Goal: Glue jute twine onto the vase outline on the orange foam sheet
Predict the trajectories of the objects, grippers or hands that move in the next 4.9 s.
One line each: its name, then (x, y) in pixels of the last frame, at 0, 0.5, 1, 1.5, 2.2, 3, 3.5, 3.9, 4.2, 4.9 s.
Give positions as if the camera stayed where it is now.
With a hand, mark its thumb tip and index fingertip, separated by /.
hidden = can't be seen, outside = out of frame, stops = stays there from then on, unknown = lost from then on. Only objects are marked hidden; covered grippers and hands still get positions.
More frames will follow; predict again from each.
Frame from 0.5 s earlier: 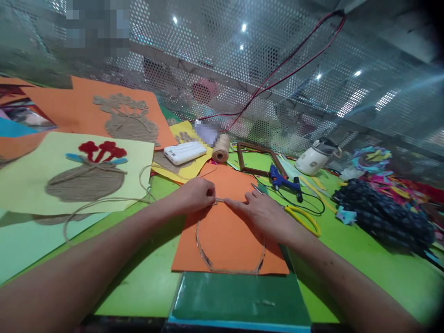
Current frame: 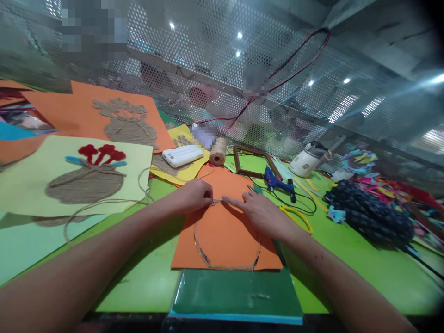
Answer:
scissors with red and yellow handles: (289, 212) (289, 212) (284, 215) (292, 205) (259, 200) (251, 198) stops
right hand: (248, 207)/(225, 196) (286, 200)/(285, 198) (292, 227)/(276, 204) (292, 217)/(281, 203) (269, 214)/(258, 209) (265, 212)/(257, 209) (263, 212)/(255, 209) (262, 213)/(254, 208) stops

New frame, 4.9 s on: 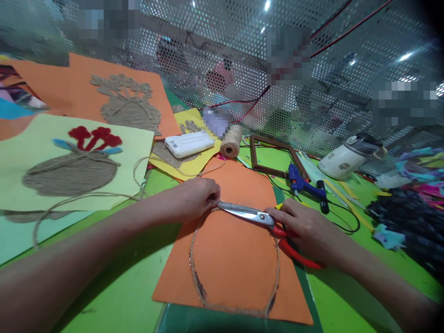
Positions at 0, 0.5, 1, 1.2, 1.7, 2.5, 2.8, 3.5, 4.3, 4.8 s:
scissors with red and yellow handles: (269, 220) (270, 220) (269, 219) (270, 219) (270, 219) (270, 219) (270, 220) (274, 217) (336, 256) (341, 253)
right hand: (280, 226)/(270, 219) (279, 226)/(270, 218) (280, 227)/(271, 219) (279, 228)/(272, 219) (279, 226)/(271, 218) (282, 222)/(270, 217) (279, 223)/(270, 218) (287, 223)/(271, 212) (335, 257)/(323, 240) (231, 216)/(230, 213)

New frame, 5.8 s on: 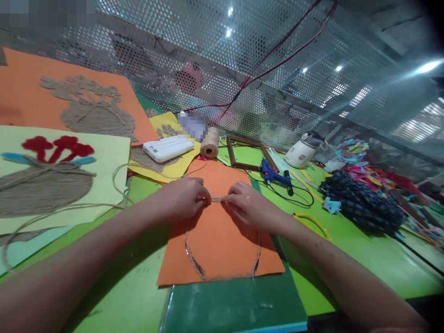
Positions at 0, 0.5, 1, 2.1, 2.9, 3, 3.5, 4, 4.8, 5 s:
jute twine strand: (215, 200) (215, 200) (215, 199) (206, 202) (207, 201) (206, 201) (206, 202) (205, 202) (210, 199) (213, 200)
left hand: (204, 200)/(208, 207) (207, 202)/(211, 206) (207, 201)/(210, 203) (199, 202)/(199, 198) (199, 202)/(199, 201) stops
right hand: (226, 205)/(223, 206) (225, 207)/(222, 207) (224, 206)/(219, 206) (225, 210)/(210, 205) (226, 211)/(210, 204) (225, 211)/(210, 205) (222, 211)/(210, 206) (219, 212)/(213, 209) (229, 206)/(216, 202) (247, 198)/(239, 198)

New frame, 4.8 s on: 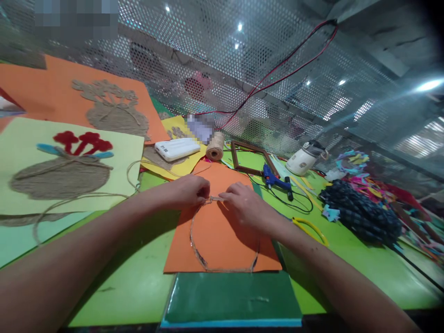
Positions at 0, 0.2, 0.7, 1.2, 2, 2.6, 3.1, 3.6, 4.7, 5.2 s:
scissors with red and yellow handles: (302, 224) (302, 224) (295, 227) (277, 214) (254, 207) (253, 207) (253, 207) (276, 189) (297, 214) (297, 214)
jute twine strand: (214, 198) (216, 199) (213, 198) (209, 199) (208, 202) (208, 201) (208, 202) (209, 201) (222, 198) (223, 198)
left hand: (203, 200)/(204, 199) (202, 200)/(204, 199) (202, 200)/(203, 199) (199, 200)/(198, 201) (198, 200)/(196, 202) (198, 201)/(196, 202) (197, 200)/(196, 202) (198, 199)/(197, 201) (211, 191)/(207, 192) (208, 197)/(201, 206)
right hand: (231, 205)/(219, 200) (249, 198)/(241, 198) (312, 241)/(289, 216) (291, 224)/(272, 207) (266, 211)/(249, 202) (263, 211)/(250, 204) (260, 208)/(251, 205) (284, 198)/(275, 186) (248, 207)/(242, 203) (246, 208)/(239, 207)

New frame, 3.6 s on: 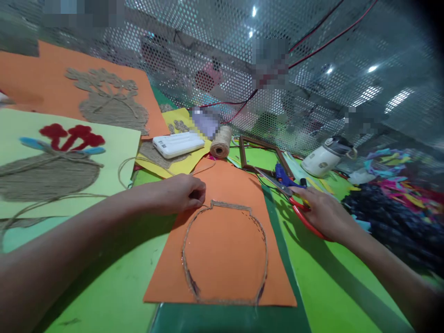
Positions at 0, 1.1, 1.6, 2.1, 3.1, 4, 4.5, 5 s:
scissors with red and yellow handles: (290, 194) (316, 225) stops
jute twine strand: (210, 205) (225, 204) (226, 203) (230, 202) (230, 205) (229, 204) (228, 205) (223, 202)
left hand: (197, 204)/(196, 206) (212, 196)/(208, 195) (209, 201)/(201, 211) unknown
right hand: (300, 205)/(289, 190) (255, 217)/(249, 211) (253, 217)/(245, 215) (252, 219)/(246, 214) (254, 219)/(237, 207) (247, 215)/(240, 208) (249, 217)/(240, 210) (247, 214)/(228, 201)

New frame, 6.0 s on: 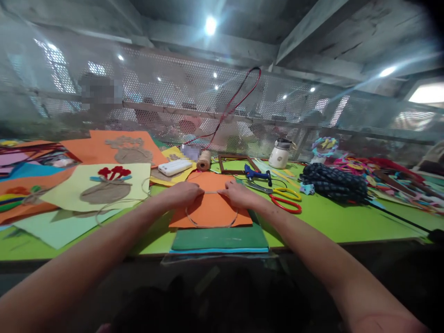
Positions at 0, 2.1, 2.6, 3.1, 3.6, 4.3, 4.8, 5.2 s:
right hand: (227, 196)/(218, 193) (229, 194)/(226, 195) (236, 182)/(230, 181) (237, 168)/(240, 178) (211, 195)/(212, 200) (217, 190)/(217, 194) (250, 164)/(246, 169) (279, 152)/(282, 149)

